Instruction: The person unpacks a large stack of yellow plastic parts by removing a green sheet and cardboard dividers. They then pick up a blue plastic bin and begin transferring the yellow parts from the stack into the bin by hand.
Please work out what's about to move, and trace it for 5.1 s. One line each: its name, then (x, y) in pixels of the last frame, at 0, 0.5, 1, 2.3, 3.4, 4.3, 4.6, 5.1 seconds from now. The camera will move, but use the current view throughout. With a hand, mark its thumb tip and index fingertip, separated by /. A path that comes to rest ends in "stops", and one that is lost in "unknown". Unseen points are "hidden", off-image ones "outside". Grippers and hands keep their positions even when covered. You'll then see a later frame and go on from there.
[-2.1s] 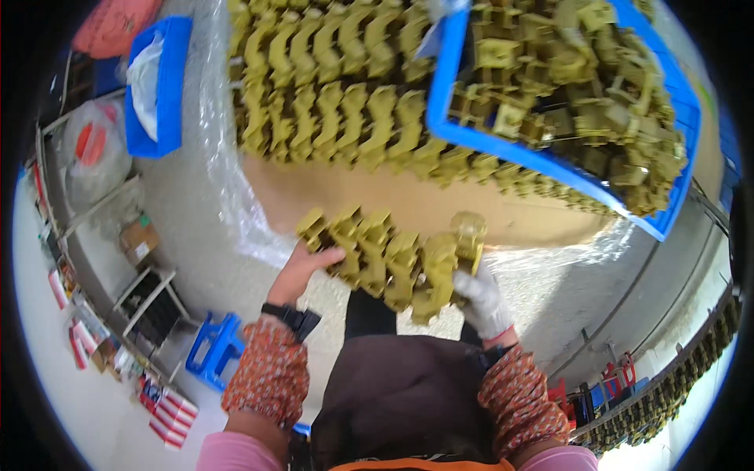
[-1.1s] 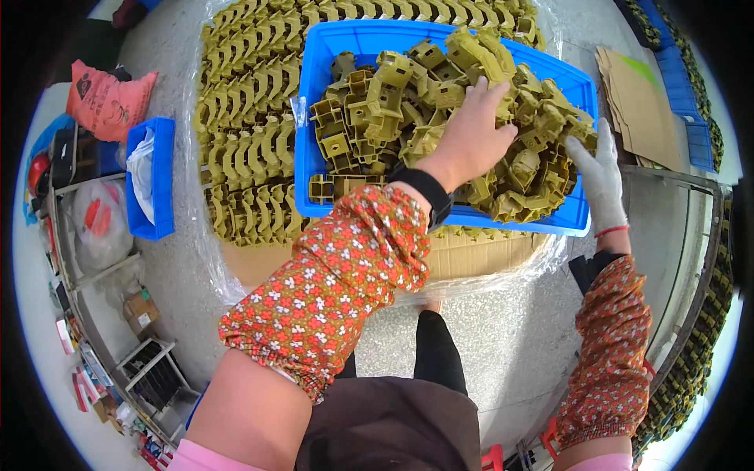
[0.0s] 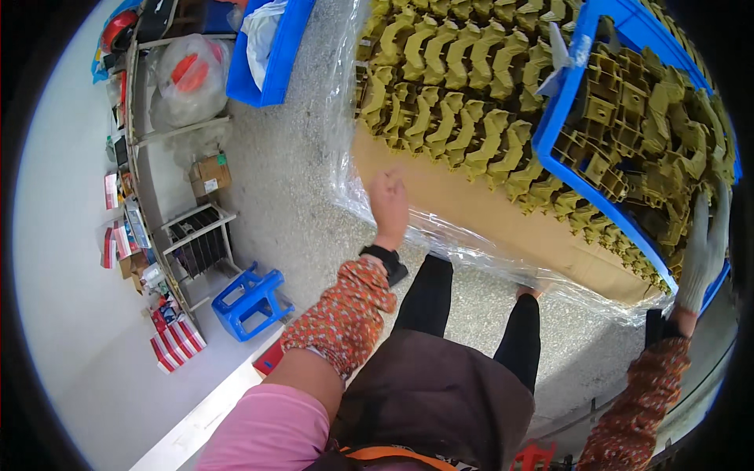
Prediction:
bunch of yellow plastic parts: (406, 115) (406, 115) (406, 115) (406, 115) (402, 125) (385, 146) (382, 130) (666, 130)
curved yellow plastic part: hidden (385, 86) (367, 83) (336, 84) (371, 111) (361, 139) (335, 147) hidden
left hand: (402, 182)/(400, 169) (366, 110)/(366, 110) (351, 91)/(354, 89) (335, 86)/(331, 84) (359, 88)/(366, 101) (367, 143)/(377, 132) (357, 155)/(361, 127) (646, 49)/(656, 75)
right hand: (706, 200)/(720, 179) (518, 294)/(519, 269) (476, 287)/(473, 272) (460, 287)/(461, 275) (416, 141)/(447, 121) (384, 165)/(429, 129) (382, 169)/(438, 110) (694, 153)/(700, 143)

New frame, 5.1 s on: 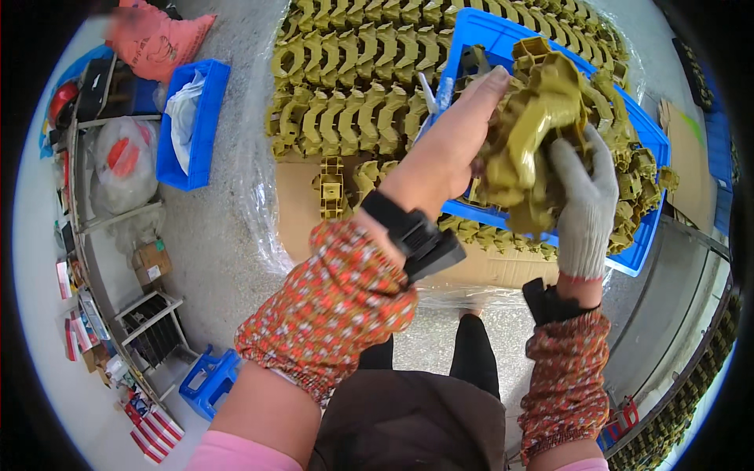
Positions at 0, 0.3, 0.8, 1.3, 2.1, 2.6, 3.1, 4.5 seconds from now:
bunch of yellow plastic parts: (536, 135) (539, 125) (526, 107) (506, 123) (525, 121) (525, 117) (506, 108) hidden
bunch of yellow plastic parts: (357, 186) (357, 186) (357, 186) (357, 186) (357, 186) (357, 186) (357, 186) (375, 199)
left hand: (497, 74)/(517, 90) (504, 117)/(481, 84) (486, 48)/(483, 44) (462, 102)/(453, 84) (503, 89)/(479, 51) (476, 58)/(487, 53) (484, 153)/(479, 127) (324, 192)/(335, 189)
right hand: (563, 145)/(576, 130) (594, 151)/(607, 146) (531, 143)/(561, 101) (505, 168)/(511, 111) (553, 161)/(566, 129) (506, 176)/(508, 125) (536, 153)/(530, 119) (398, 204)/(429, 188)

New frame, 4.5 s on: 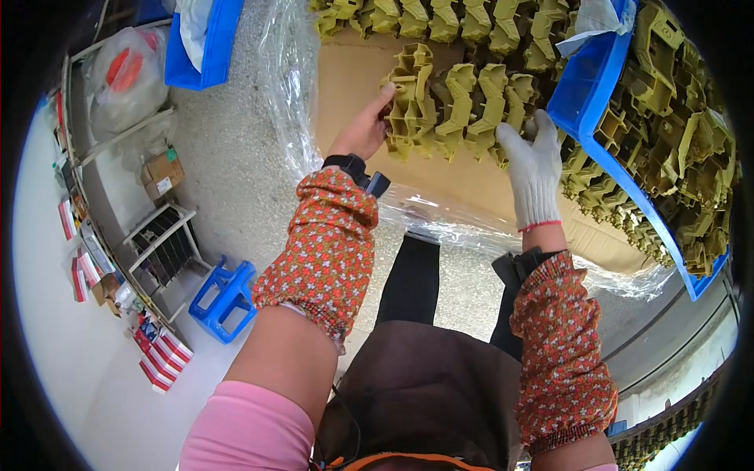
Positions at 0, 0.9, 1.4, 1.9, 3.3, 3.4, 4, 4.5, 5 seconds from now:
bunch of yellow plastic parts: (454, 108) (430, 156) (710, 179) (694, 131) (694, 131) (694, 131) hidden hidden hidden
bunch of yellow plastic parts: (577, 165) (577, 165) (577, 165) (577, 165) (577, 165) (577, 165) (500, 133) (521, 139) (523, 143)
left hand: (391, 86)/(401, 86) (370, 207)/(379, 173) (727, 285)/(720, 190) (683, 205)/(708, 151) (429, 128)/(430, 120) (421, 128)/(420, 121) (459, 112)/(455, 113) (504, 118)/(502, 116) (506, 139)/(513, 141)
right hand: (502, 125)/(538, 114) (490, 200)/(542, 169) unknown

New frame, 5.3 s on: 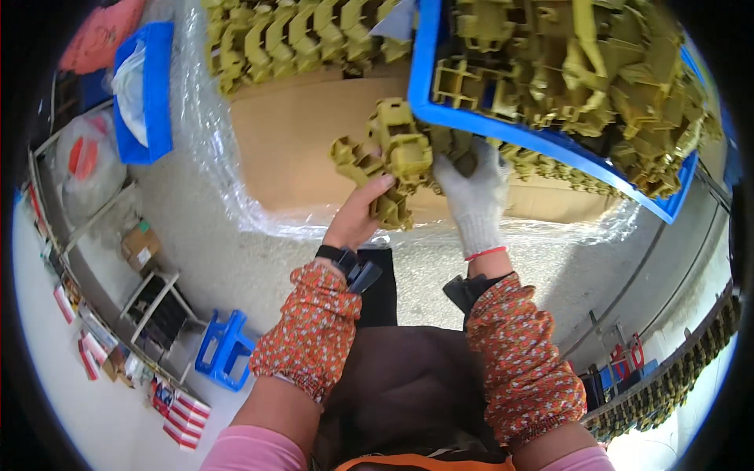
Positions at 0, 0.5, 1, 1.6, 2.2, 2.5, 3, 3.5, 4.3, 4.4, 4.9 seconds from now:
bunch of yellow plastic parts: (401, 153) (398, 153) (421, 242) (714, 159) (690, 140) (692, 144) (695, 138) (701, 137) (683, 120) (683, 120) hidden
left hand: (386, 176)/(400, 164) (400, 172)/(399, 152) (424, 318)/(392, 229) (704, 239)/(710, 163) (674, 203)/(707, 154) (656, 194)/(700, 168) (651, 199)/(697, 171) (661, 205)/(701, 172) (651, 224)/(683, 217) (602, 228)/(636, 224) (315, 149)/(285, 158)
right hand: (435, 156)/(462, 139) (418, 173)/(459, 126) (441, 296)/(497, 229) (705, 204)/(721, 186) (704, 162)/(710, 139) (711, 140)/(716, 132) unknown

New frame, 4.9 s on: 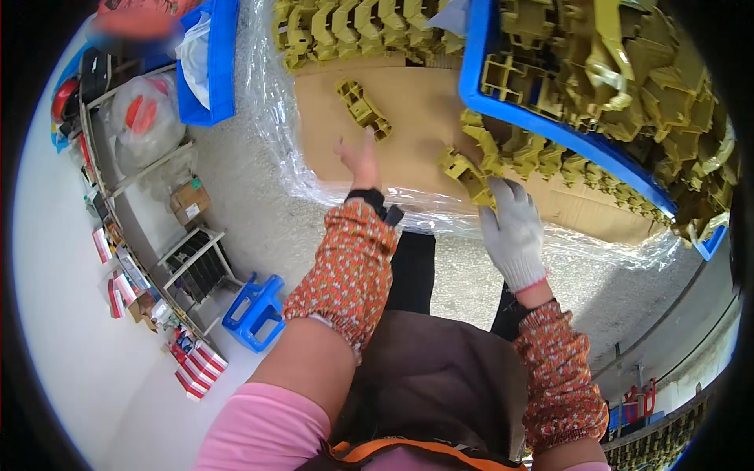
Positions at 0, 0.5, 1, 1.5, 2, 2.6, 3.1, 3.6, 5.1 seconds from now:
bunch of yellow plastic parts: (501, 155) (502, 147) (490, 141) (489, 146) (490, 143) (480, 147) (479, 161) (479, 195) hidden
curved yellow plastic part: (363, 110) (388, 126) (445, 129) (440, 127) (439, 120) (433, 112) (430, 122) (426, 149) hidden
left hand: (372, 130)/(342, 136) (390, 124)/(390, 120) (454, 129)/(450, 113) (445, 129)/(445, 120) (450, 120)/(465, 126) (437, 113)/(450, 115) (437, 132)/(444, 133) (432, 186)/(437, 172) unknown
right hand: (491, 210)/(498, 180) (477, 190)/(479, 162) (524, 157)/(548, 133) (508, 153)/(544, 137) (525, 134)/(572, 132) (528, 137)/(538, 136) (506, 177)/(503, 171) (503, 219)/(500, 212) unknown

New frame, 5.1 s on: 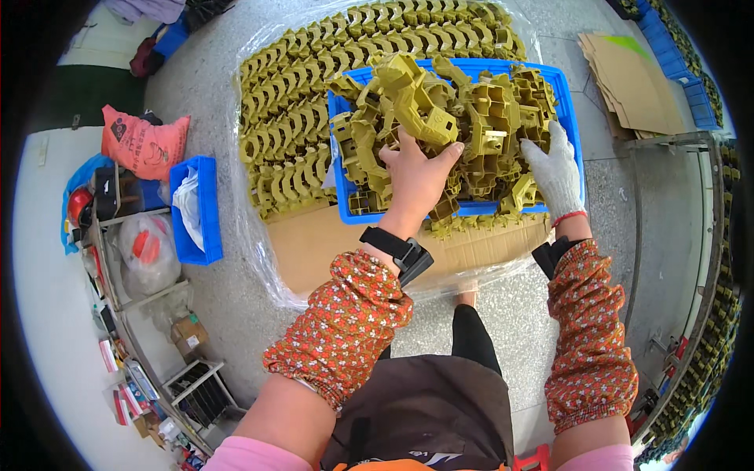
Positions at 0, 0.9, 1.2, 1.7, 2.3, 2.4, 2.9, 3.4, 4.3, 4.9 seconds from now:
bunch of yellow plastic parts: (477, 130) (496, 136) (495, 138) (493, 129) (469, 148) (469, 148) (469, 148) (469, 148) (469, 148) hidden
curved yellow plastic part: (418, 104) (423, 113) (423, 116) (430, 116) (381, 129) (376, 145) (448, 262) (503, 208) (473, 174) (464, 132)
curved yellow plastic part: (443, 212) (435, 210) (431, 207) (434, 222) (420, 215) (417, 225) (443, 317) (418, 299) (448, 245) (432, 225)
left hand: (460, 151)/(415, 121) (455, 170)/(423, 130) (454, 173)/(428, 135) (460, 172)/(430, 138) (420, 169)/(402, 146) (416, 184)/(397, 159) (444, 312)/(443, 286) (404, 283)/(400, 259) (431, 228)/(420, 208) (412, 218)/(395, 190)
right hand: (530, 142)/(555, 125) (533, 181)/(543, 176) (542, 173)/(551, 170) (477, 164)/(518, 134) (516, 181)/(525, 163) (497, 207)/(508, 183) (465, 290)/(481, 258) (528, 216)/(524, 197) (467, 210)/(487, 179) (485, 165)/(503, 143)

